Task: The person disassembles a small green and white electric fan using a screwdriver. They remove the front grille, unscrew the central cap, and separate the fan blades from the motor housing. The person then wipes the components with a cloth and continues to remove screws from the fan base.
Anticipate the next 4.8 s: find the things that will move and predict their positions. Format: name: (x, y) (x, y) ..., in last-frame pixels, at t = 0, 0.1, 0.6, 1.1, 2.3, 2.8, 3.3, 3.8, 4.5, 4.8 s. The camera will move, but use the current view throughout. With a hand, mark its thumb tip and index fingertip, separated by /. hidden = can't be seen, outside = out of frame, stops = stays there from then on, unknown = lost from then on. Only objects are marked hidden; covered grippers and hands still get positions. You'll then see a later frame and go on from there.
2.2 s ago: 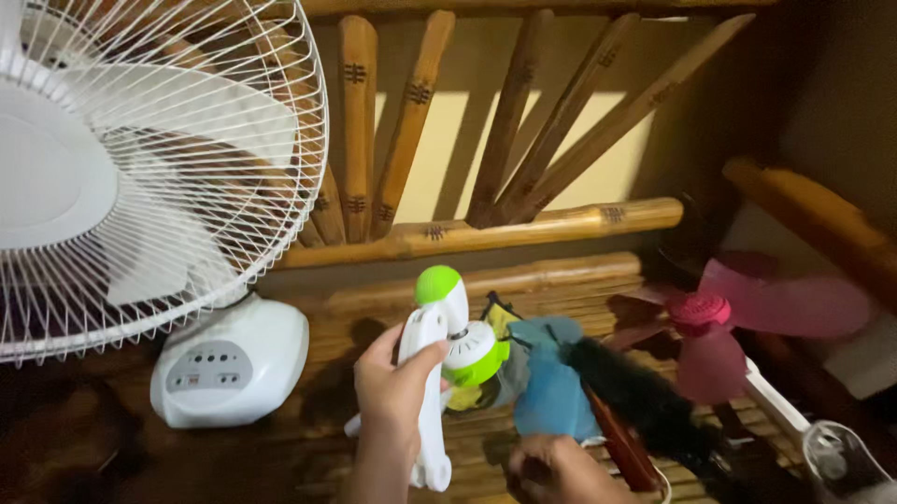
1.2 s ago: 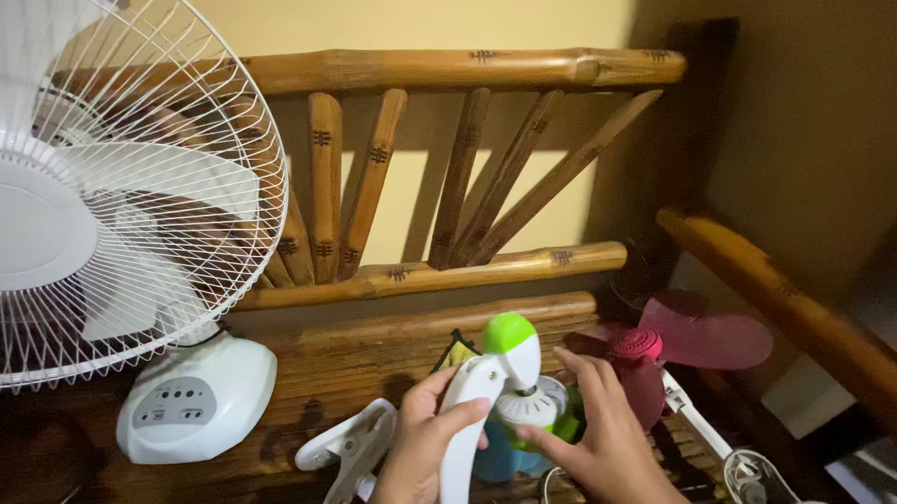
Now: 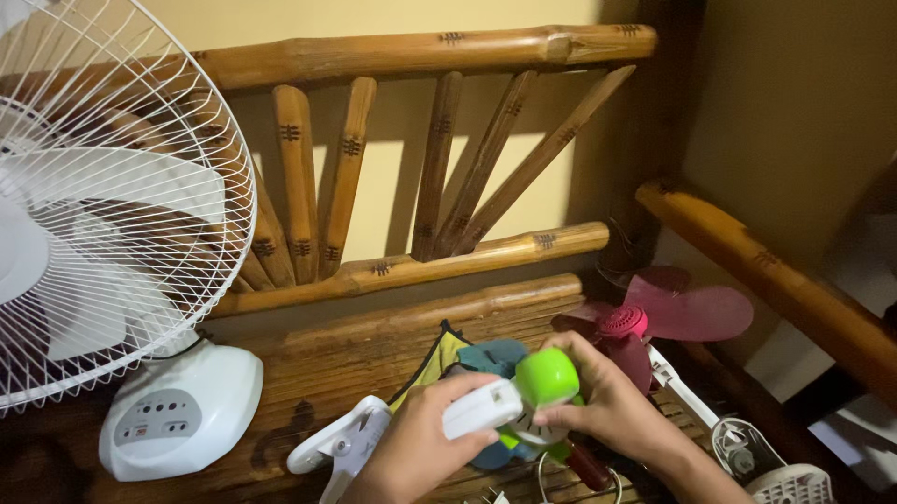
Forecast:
green and white fan motor head: (544, 400) (540, 404) (546, 375) (545, 387) (532, 383) (506, 368) (452, 376) (425, 373) stops
screwdriver with red-orange handle: (582, 461) (582, 461) (582, 461) (582, 461) (582, 461) (582, 461) (564, 419) (569, 390) (559, 392) (557, 390)
curved white plastic fan arm half: (469, 417) (467, 422) (474, 427) (477, 427) (462, 425) (468, 419) (420, 431) (400, 430) (391, 429) (389, 427)
curved white plastic fan arm half: (467, 405) (465, 411) hidden hidden hidden hidden (407, 429) hidden hidden hidden
left hand: (494, 440)/(496, 386) (486, 446)/(487, 393) (466, 460)/(462, 410) (454, 433)/(461, 418) (495, 457)/(483, 406) (501, 425)/(479, 381) (411, 353)/(435, 371) (394, 359)/(409, 362) (386, 355)/(395, 348) (387, 351)/(391, 349)
right hand: (533, 422)/(534, 364) (533, 427)/(530, 371) (548, 424)/(560, 405) (528, 414)/(525, 419) (526, 385)/(516, 405) (558, 343)/(512, 387) (578, 434)/(592, 431) (629, 413)/(636, 391) (628, 423)/(631, 400) (633, 418)/(635, 380)

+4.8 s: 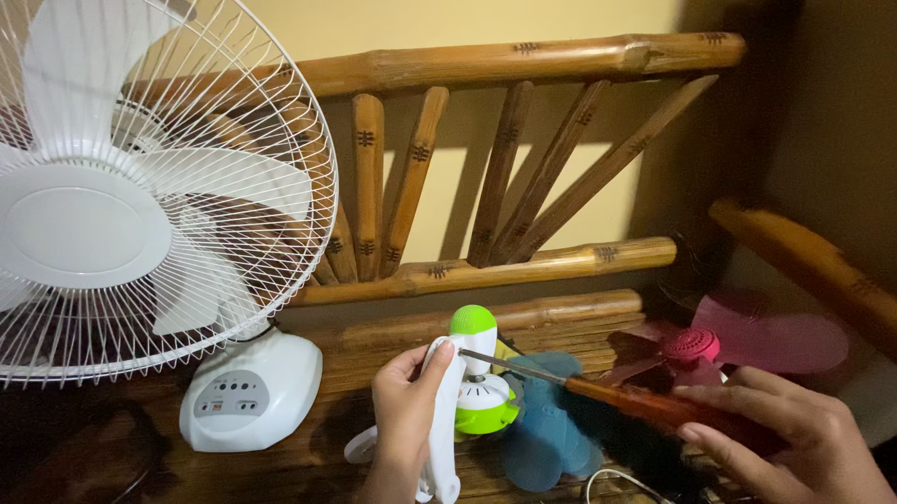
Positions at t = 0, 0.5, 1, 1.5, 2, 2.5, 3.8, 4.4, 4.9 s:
green and white fan motor head: (479, 371) (481, 366) (485, 363) (485, 367) (482, 369) (489, 367) (496, 377) (490, 373) (493, 389)
screwdriver with red-orange handle: (617, 398) (626, 389) (623, 385) (624, 384) (621, 392) (632, 379) (642, 375) (628, 403) (627, 413)
left hand: (446, 346)/(448, 345) (446, 343)/(451, 343) (444, 342)/(450, 344) (447, 341)/(453, 343) (455, 345)/(453, 347) (462, 341)/(462, 341) (466, 350)/(468, 352) (473, 353)/(468, 349) (467, 363)/(467, 364)
right hand: (693, 437)/(696, 399) (706, 409)/(715, 393) (713, 398)/(719, 397) (712, 392)/(719, 393) (733, 384)/(721, 407) (736, 366)/(713, 363) (745, 376)/(731, 346) (767, 377)/(710, 406) (738, 408)/(700, 424)

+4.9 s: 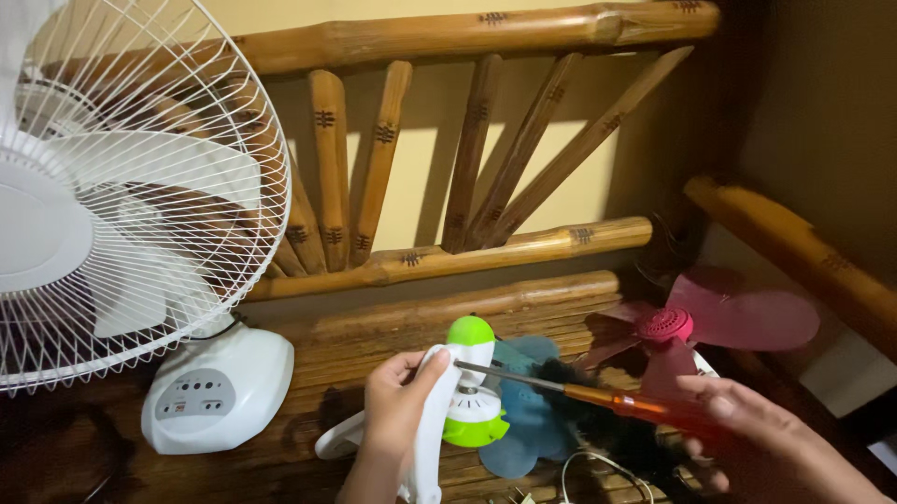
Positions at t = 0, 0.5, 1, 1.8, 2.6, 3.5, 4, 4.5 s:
green and white fan motor head: (471, 382) (467, 381) (466, 379) (464, 364) (511, 394) (542, 373) (552, 372) (541, 401)
screwdriver with red-orange handle: (605, 400) (612, 399) (607, 399) (616, 420) (644, 421) hidden hidden hidden
curved white plastic fan arm half: (430, 426) (428, 427) (426, 424) (440, 378) (486, 427) (497, 429) (502, 434) (483, 407)
curved white plastic fan arm half: hidden hidden hidden (430, 370) hidden hidden hidden (499, 488)
left hand: (443, 357)/(444, 357) (440, 355)/(440, 354) (437, 353)/(437, 353) (466, 362)/(452, 350) (481, 436)/(498, 422) (493, 445)/(483, 423) (522, 463)/(490, 424) (512, 429)/(493, 388)
right hand: (714, 389)/(678, 407) (703, 419)/(698, 384) (724, 412)/(710, 384) (701, 429)/(671, 425) (696, 442)/(699, 424) (576, 393)/(559, 398) (584, 398)/(566, 397) (558, 436)/(563, 431)

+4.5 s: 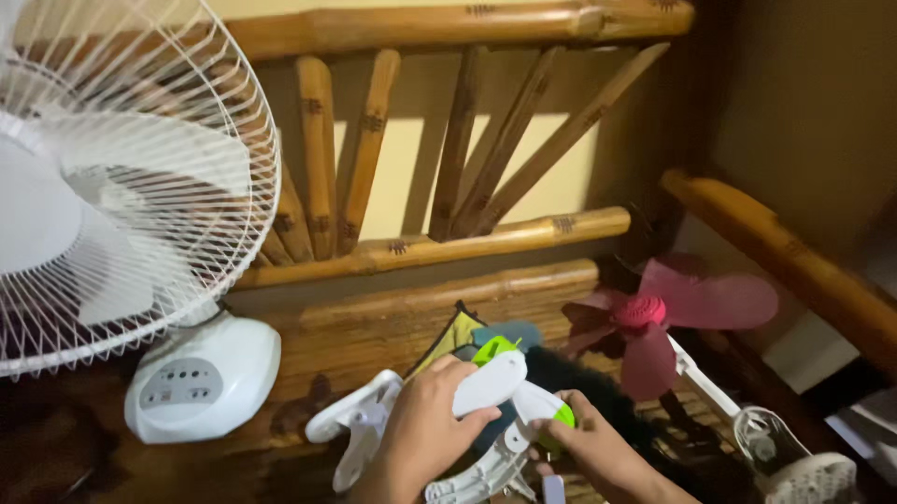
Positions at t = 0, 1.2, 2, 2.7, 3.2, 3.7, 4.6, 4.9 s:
green and white fan motor head: (524, 386) (541, 360) (540, 347) (473, 346) (456, 348) (477, 361) (485, 358) (503, 358)
curved white plastic fan arm half: (469, 392) hidden (435, 445) stops
curved white plastic fan arm half: (484, 472) (511, 420) (488, 463) stops
left hand: (497, 413)/(479, 374) (518, 452)/(510, 397) (497, 380)/(488, 380) (478, 358)/(480, 348) (430, 361)/(478, 346) (473, 362)/(491, 358) (482, 354)/(483, 367) (513, 391)/(505, 360)
right hand: (540, 419)/(545, 415) (567, 376)/(555, 393) (568, 373)/(563, 374) (510, 432)/(504, 371) (504, 420)/(503, 389) (514, 419)/(523, 380) (520, 411)/(514, 370) (534, 401)/(522, 387)

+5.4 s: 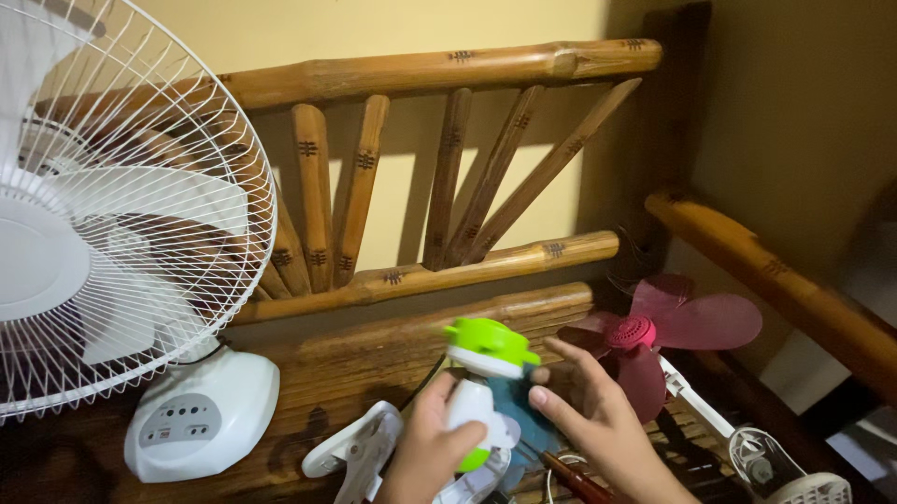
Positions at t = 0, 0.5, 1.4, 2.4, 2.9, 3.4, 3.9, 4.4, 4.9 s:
green and white fan motor head: (481, 386) (511, 400) (513, 391) (389, 349) (403, 384) (417, 377) stops
screwdriver with red-orange handle: (568, 476) (568, 476) (568, 476) (560, 464) (593, 405) (579, 406) stops
left hand: (479, 425)/(482, 383) (498, 440)/(485, 382) (479, 395)/(506, 396) (388, 382)/(369, 341) (382, 378)/(398, 370) (412, 374)/(414, 365) (417, 380)/(418, 370) (418, 379)/(419, 369) (409, 378)/(414, 367)
right hand: (538, 395)/(543, 347) (518, 445)/(538, 344) (550, 370)/(532, 382) (591, 474)/(584, 453) (641, 446)/(635, 413) (620, 442)/(602, 400) (639, 442)/(634, 411) (640, 442)/(635, 411) (643, 445)/(630, 416)

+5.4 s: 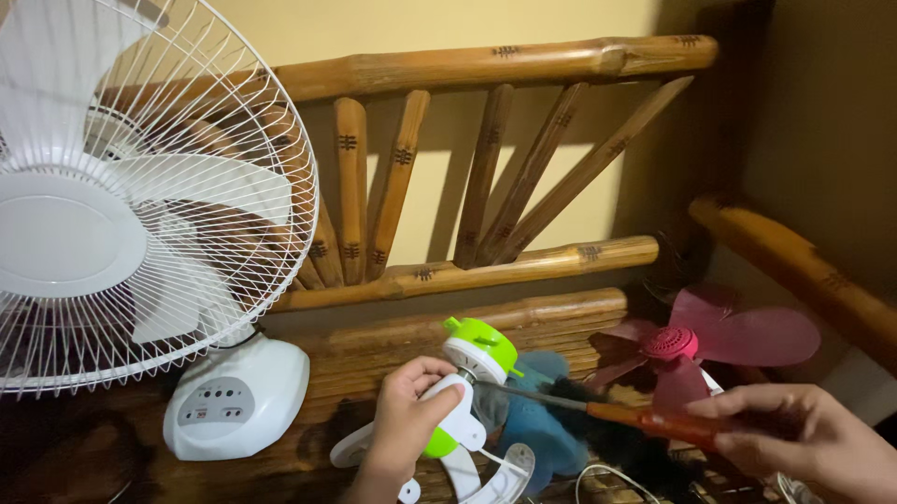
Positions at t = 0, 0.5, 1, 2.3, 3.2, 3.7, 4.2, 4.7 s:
green and white fan motor head: (461, 384) (454, 378) (451, 378) (442, 370) stops
screwdriver with red-orange handle: (626, 416) (616, 421) (617, 415) (617, 401) (615, 398) (614, 402) (614, 390) (623, 393)
left hand: (461, 389)/(457, 375) (445, 380)/(445, 370) (448, 380)/(448, 372) (437, 372)/(435, 363) (437, 375)/(435, 367) (437, 378)/(436, 369) (429, 375)/(432, 367) (436, 377)/(436, 368)
right hand: (716, 435)/(696, 414) (695, 422)/(704, 441) (702, 455)/(712, 431) (715, 436)/(725, 417) (719, 430)/(726, 371) (748, 384)/(720, 404) (739, 399)/(729, 366) (732, 413)/(745, 346)

